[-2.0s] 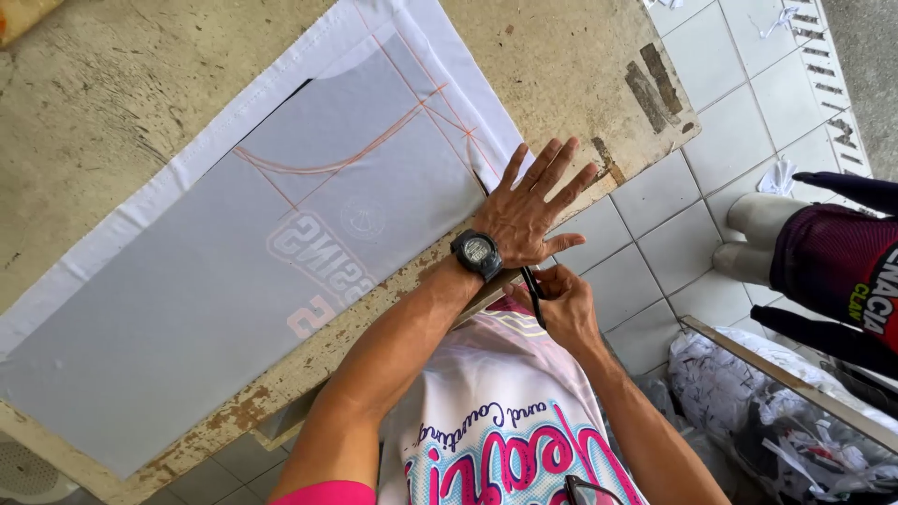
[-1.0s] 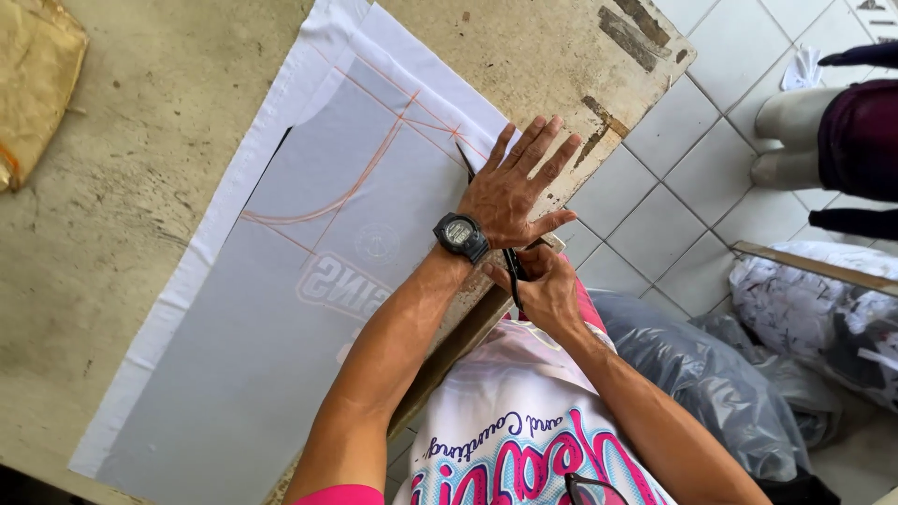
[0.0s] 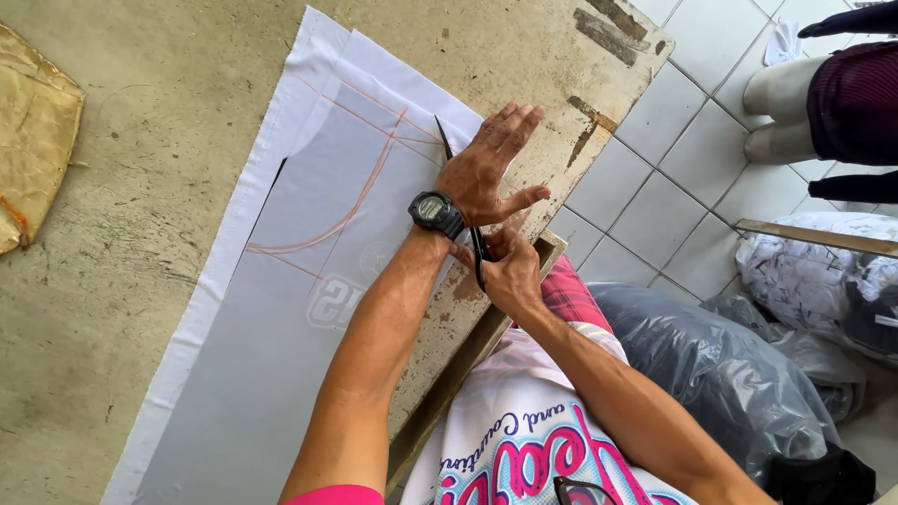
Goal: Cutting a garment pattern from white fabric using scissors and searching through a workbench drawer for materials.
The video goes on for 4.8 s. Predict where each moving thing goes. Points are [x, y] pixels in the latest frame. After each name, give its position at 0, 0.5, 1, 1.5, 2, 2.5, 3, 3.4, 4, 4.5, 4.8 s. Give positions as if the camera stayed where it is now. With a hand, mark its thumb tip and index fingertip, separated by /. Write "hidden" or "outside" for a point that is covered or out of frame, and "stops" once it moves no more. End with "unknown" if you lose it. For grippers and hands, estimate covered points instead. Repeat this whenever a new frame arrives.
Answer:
black tailor's scissors: [473, 233] [537, 259] [589, 184] [521, 159] [525, 156] [524, 155] [508, 152] [490, 147] [597, 108] [510, 32] [465, 15]
left hand: [552, 196]/[546, 112] [480, 189]/[481, 190] [507, 189]/[495, 154] [517, 196]/[507, 169] [545, 82]/[493, 40] [536, 65]/[456, 21] [523, 53]/[438, 10] [505, 46]/[424, 4] [493, 163]/[476, 150] [484, 129]/[446, 111] [489, 122]/[449, 113]
right hand: [453, 252]/[476, 243] [563, 315]/[576, 313] [623, 242]/[628, 194] [554, 193]/[558, 166] [546, 184]/[548, 160] [545, 187]/[558, 161] [515, 181]/[530, 155] [499, 176]/[513, 151] [652, 121]/[666, 112] [594, 26]/outside outside

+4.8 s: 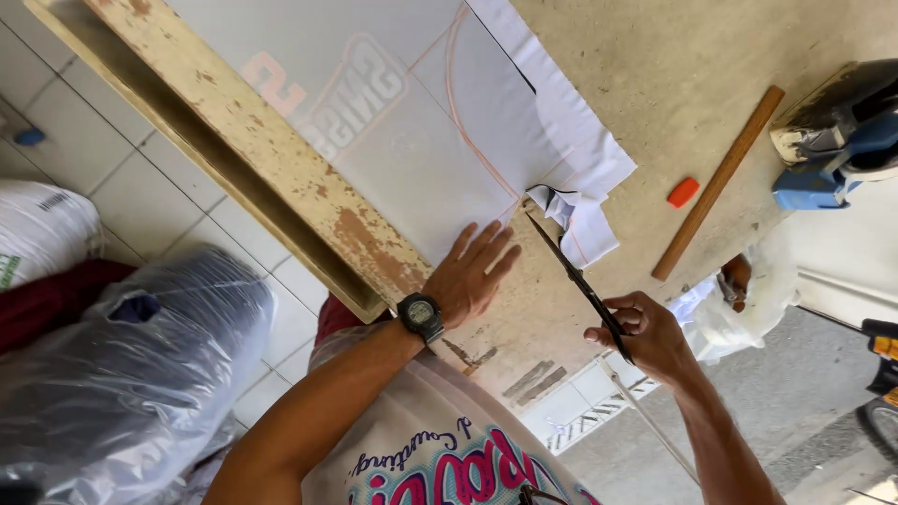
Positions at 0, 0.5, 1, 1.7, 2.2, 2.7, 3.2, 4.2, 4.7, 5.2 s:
black tailor's scissors: [579, 281] [562, 250] [567, 242] [564, 238] [577, 255] [570, 252] [558, 242] [524, 227] [506, 217] [485, 214]
left hand: [496, 277]/[517, 249] [509, 267]/[521, 236] [511, 265]/[523, 233] [512, 268]/[523, 238] [612, 218]/[607, 146] [616, 206]/[612, 136] [613, 197]/[602, 118] [581, 186]/[578, 103] [560, 182]/[563, 96] [544, 184]/[565, 99]
right hand: [589, 337]/[607, 306] [577, 298]/[581, 272] [586, 287]/[588, 258] [579, 280]/[588, 253] [572, 284]/[587, 266] [555, 269]/[568, 251] [545, 263]/[561, 248] [513, 250]/[534, 241] [488, 239]/[516, 237] [465, 229]/[493, 235]

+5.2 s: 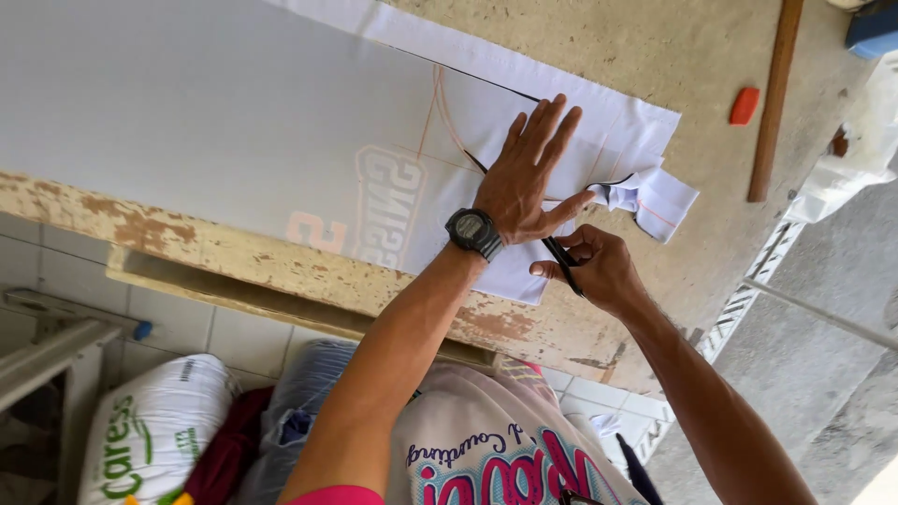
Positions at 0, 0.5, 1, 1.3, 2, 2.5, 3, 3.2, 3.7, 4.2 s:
black tailor's scissors: [547, 243] [515, 239] [493, 229] [482, 220] [463, 181] [456, 155] [447, 104] [540, 119] [650, 438] [752, 426]
irregular white fabric offcut: [600, 154] [600, 154] [600, 154] [600, 154] [600, 154] [600, 154] [600, 154] [600, 154] [627, 170] outside
left hand: [594, 195]/[576, 112] [565, 199]/[565, 114] [544, 197]/[552, 113] [535, 198]/[556, 114] [521, 144]/[534, 49] [520, 112]/[531, 13] outside outside [651, 220]/[659, 132] [869, 281]/outside
right hand: [537, 268]/[565, 257] [495, 259]/[529, 256] [469, 253]/[503, 259] [455, 239]/[494, 253] [431, 204]/[474, 217] [430, 185]/[462, 197] [416, 136]/[455, 145] [508, 188]/[532, 174] [616, 467]/[624, 466] [725, 461]/[724, 460]

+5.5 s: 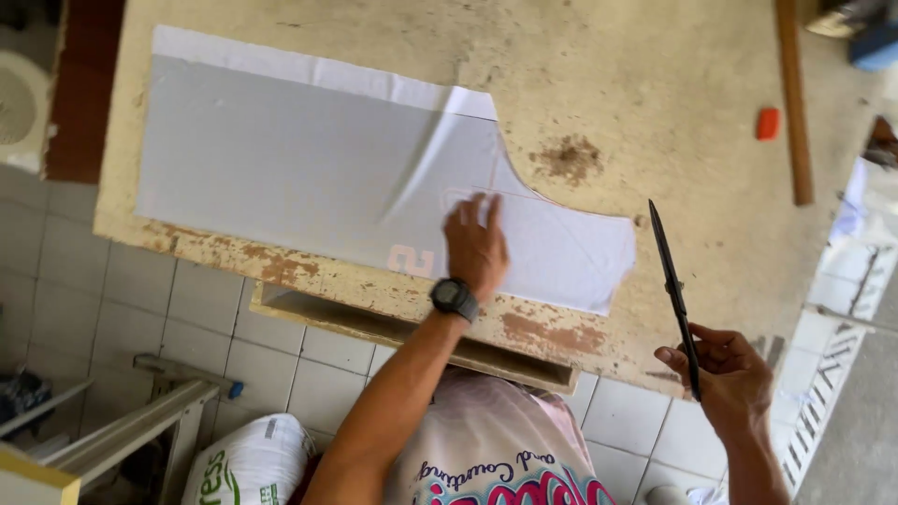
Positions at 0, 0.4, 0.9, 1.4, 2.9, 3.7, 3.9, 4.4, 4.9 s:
black tailor's scissors: [676, 295] [618, 185] [580, 142] [547, 136] [486, 118] [438, 107] [432, 106] [400, 100] [375, 92]
left hand: [492, 225]/[495, 192] [508, 187]/[516, 172] [491, 124]/[471, 90] [494, 133]/[470, 89] [477, 98]/[460, 64] [443, 108]/[425, 49] [444, 104]/[428, 46] [373, 97]/[352, 20] [378, 96]/[358, 30]
right hand: [664, 354]/[689, 329] [632, 240]/[656, 207] [613, 165]/[610, 155] [582, 156]/[584, 148] [515, 139]/[524, 129] [464, 128]/[473, 115] [451, 128]/[465, 115] [422, 122]/[435, 110] [397, 113]/[408, 101]

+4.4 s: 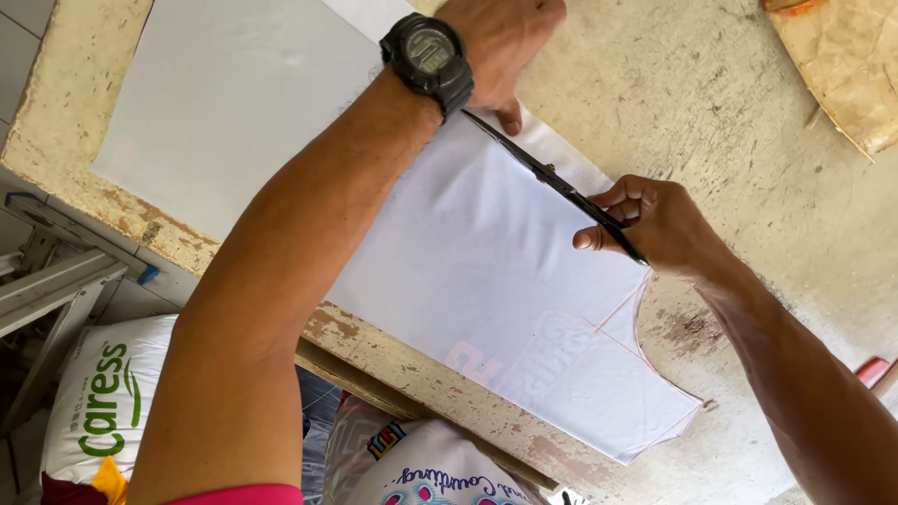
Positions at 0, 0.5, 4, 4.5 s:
black tailor's scissors: [554, 181] [531, 161] [438, 200] [532, 236]
folded white garment panel: [393, 245] [393, 245] [393, 245] [434, 243]
long white fabric strip: [386, 21] [386, 21] [488, 86] [475, 65]
left hand: [512, 141]/[542, 18] [517, 140]/[540, 33] outside [356, 136]/[345, 120]
right hand: [576, 242]/[590, 216] [554, 219]/[572, 202] [431, 273]/[469, 246] [518, 331]/[537, 309]

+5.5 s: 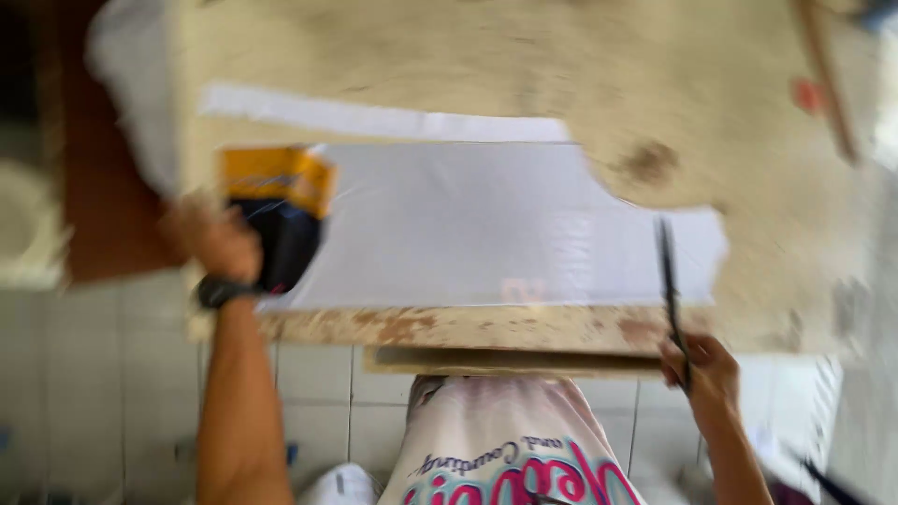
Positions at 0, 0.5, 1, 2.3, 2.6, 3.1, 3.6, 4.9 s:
black tailor's scissors: [671, 299] [648, 269] [646, 278] [740, 216] [738, 210] [769, 214] stops
folded white garment panel: [477, 227] [467, 222] [467, 220] [446, 228] stops
printed paper sheet: hidden hidden hidden hidden hidden hidden [579, 343] [469, 390]
left hand: [235, 214]/[208, 196] [331, 201]/[319, 204] [232, 197]/[190, 165] [616, 321]/[620, 277] [657, 341]/[648, 291] [508, 364]/[507, 347] [522, 397]/[522, 386] [435, 413]/[419, 407]
right hand: [662, 342]/[670, 342] [624, 321]/[637, 310] [617, 323]/[631, 314] [796, 266]/[805, 250] [803, 268]/[809, 252] [700, 426]/[705, 414] [668, 496]/[672, 481] outside

